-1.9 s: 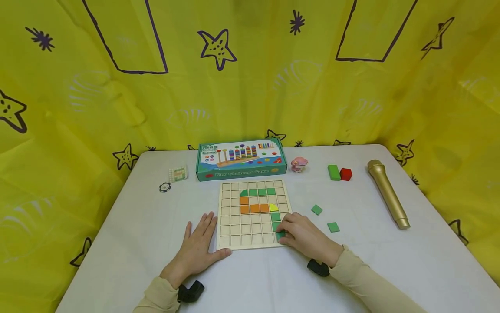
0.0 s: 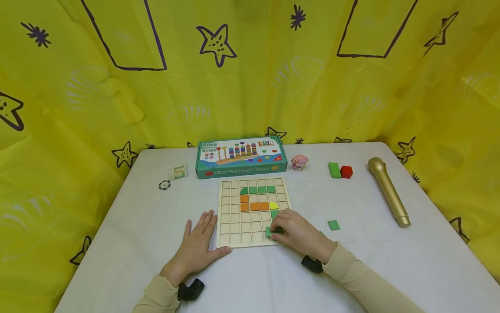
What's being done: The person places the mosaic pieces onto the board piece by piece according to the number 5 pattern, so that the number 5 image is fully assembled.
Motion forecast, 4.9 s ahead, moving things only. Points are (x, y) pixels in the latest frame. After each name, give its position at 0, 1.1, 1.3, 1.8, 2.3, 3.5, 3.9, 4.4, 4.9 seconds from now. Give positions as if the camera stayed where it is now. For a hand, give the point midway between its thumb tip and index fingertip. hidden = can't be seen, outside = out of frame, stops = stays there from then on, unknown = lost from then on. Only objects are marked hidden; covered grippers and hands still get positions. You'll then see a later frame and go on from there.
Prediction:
green square mosaic tile: (334, 225) (334, 225) (334, 225) (327, 222) (267, 229) (257, 236) stops
green square mosaic tile: (313, 233) (313, 233) (313, 233) (313, 233) (313, 233) (313, 233) (313, 232) (282, 224) (245, 226)
right hand: (275, 236) (334, 221) (340, 225) (331, 224) (274, 234) (310, 224) (316, 236) (285, 228) (249, 231)

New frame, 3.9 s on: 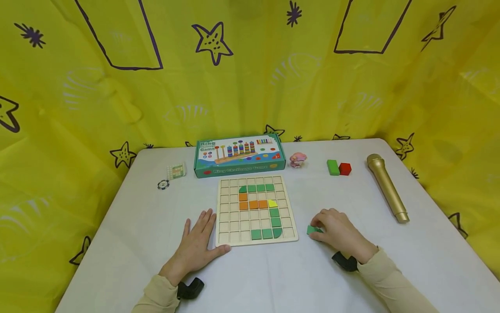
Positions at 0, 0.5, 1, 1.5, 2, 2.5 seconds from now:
green square mosaic tile: (312, 230) (281, 223) (243, 225) stops
right hand: (314, 234) (283, 226) (248, 229) (247, 230) (295, 219) unknown

